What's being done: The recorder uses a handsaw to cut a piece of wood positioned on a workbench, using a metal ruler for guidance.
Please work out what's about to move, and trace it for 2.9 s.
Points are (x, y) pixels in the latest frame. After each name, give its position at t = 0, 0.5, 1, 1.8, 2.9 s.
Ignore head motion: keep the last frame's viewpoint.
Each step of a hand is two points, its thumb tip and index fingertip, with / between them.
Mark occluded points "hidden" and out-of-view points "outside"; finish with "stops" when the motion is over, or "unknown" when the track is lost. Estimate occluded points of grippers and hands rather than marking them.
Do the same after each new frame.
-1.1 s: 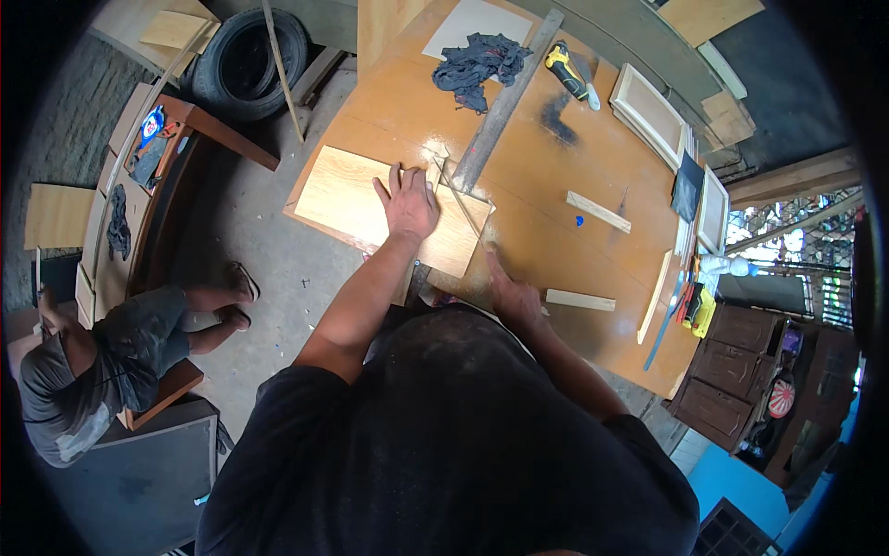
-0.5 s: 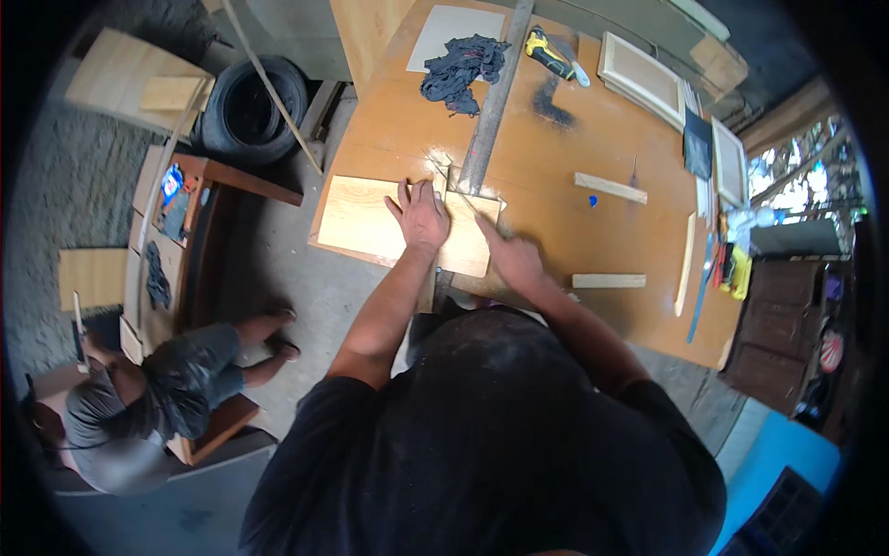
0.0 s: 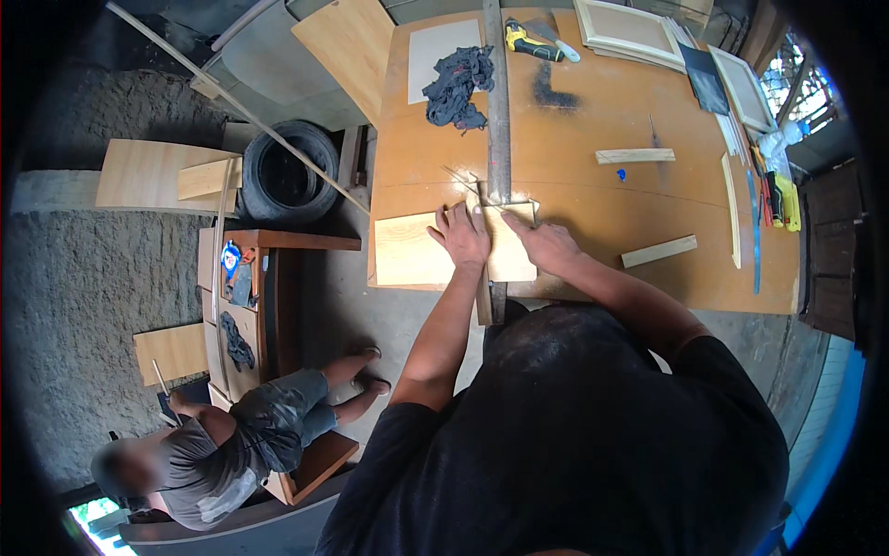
thin-bladed handsaw: (488, 200) (513, 220) (513, 216) (514, 214) (494, 200)
right hand: (535, 243)/(507, 214) (557, 263)/(533, 236) (560, 258)/(536, 232) (559, 251)/(538, 228) (537, 241)/(517, 216)

